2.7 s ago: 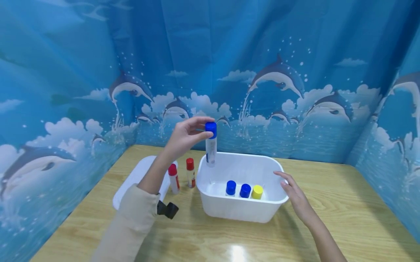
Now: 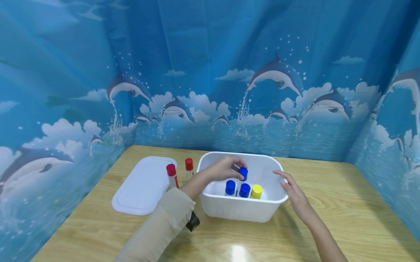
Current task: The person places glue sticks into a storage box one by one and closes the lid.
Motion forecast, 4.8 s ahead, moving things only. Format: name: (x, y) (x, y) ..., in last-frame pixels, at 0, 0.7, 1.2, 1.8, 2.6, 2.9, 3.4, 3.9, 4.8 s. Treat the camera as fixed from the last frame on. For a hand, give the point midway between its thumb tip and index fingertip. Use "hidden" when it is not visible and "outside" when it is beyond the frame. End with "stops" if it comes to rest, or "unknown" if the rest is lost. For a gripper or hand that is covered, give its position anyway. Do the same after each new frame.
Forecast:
left hand: (246, 174) (245, 174) (245, 175) (246, 174) (226, 149) (197, 145) (169, 155) (171, 164) (170, 162)

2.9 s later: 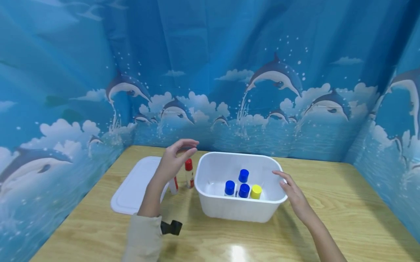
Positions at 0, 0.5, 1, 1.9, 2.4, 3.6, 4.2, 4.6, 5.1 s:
frosted glue stick with crimson cap: (173, 183) (173, 183) (172, 179) (171, 175) (171, 167) (183, 151) (202, 144) (213, 149) (223, 159)
left hand: (196, 146) (168, 155) (170, 164) (169, 162) (169, 152) (182, 133) (204, 127) (216, 134) (226, 146)

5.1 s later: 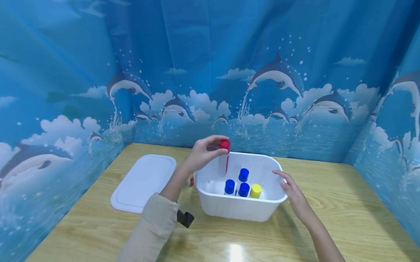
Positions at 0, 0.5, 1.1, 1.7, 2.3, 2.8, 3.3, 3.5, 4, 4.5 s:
frosted glue stick with crimson cap: (224, 158) (226, 168) (228, 173) (228, 177) stops
left hand: (227, 145) (231, 156) (232, 163) (233, 170) (232, 174) (231, 174) (231, 174) (232, 173) (229, 159) (194, 145)

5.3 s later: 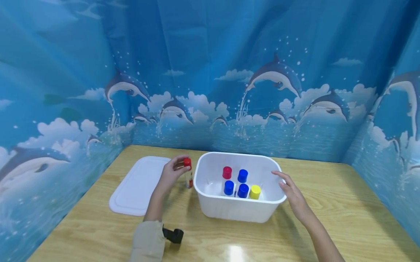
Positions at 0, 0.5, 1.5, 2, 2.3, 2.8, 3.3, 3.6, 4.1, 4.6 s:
clear glue stick with red cap: (188, 173) (189, 173) (188, 166) (188, 161) (186, 156) (187, 145) (195, 136) (201, 141) (207, 152) (210, 163)
left hand: (189, 161) (189, 161) (190, 153) (189, 146) (188, 140) (189, 128) (197, 119) (203, 124) (209, 137) (212, 150)

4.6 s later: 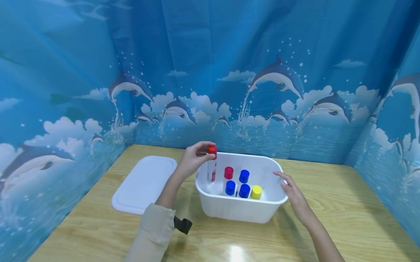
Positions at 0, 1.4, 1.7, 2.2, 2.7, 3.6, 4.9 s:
clear glue stick with red cap: (212, 163) (215, 178) stops
left hand: (214, 150) (218, 167) (219, 169) (219, 170) (219, 170) (219, 167) (133, 167)

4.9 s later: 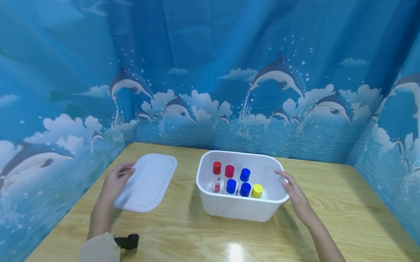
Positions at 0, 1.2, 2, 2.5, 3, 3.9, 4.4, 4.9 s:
left hand: (133, 165) (122, 183) (121, 183) (120, 184) (119, 184) (118, 185) stops

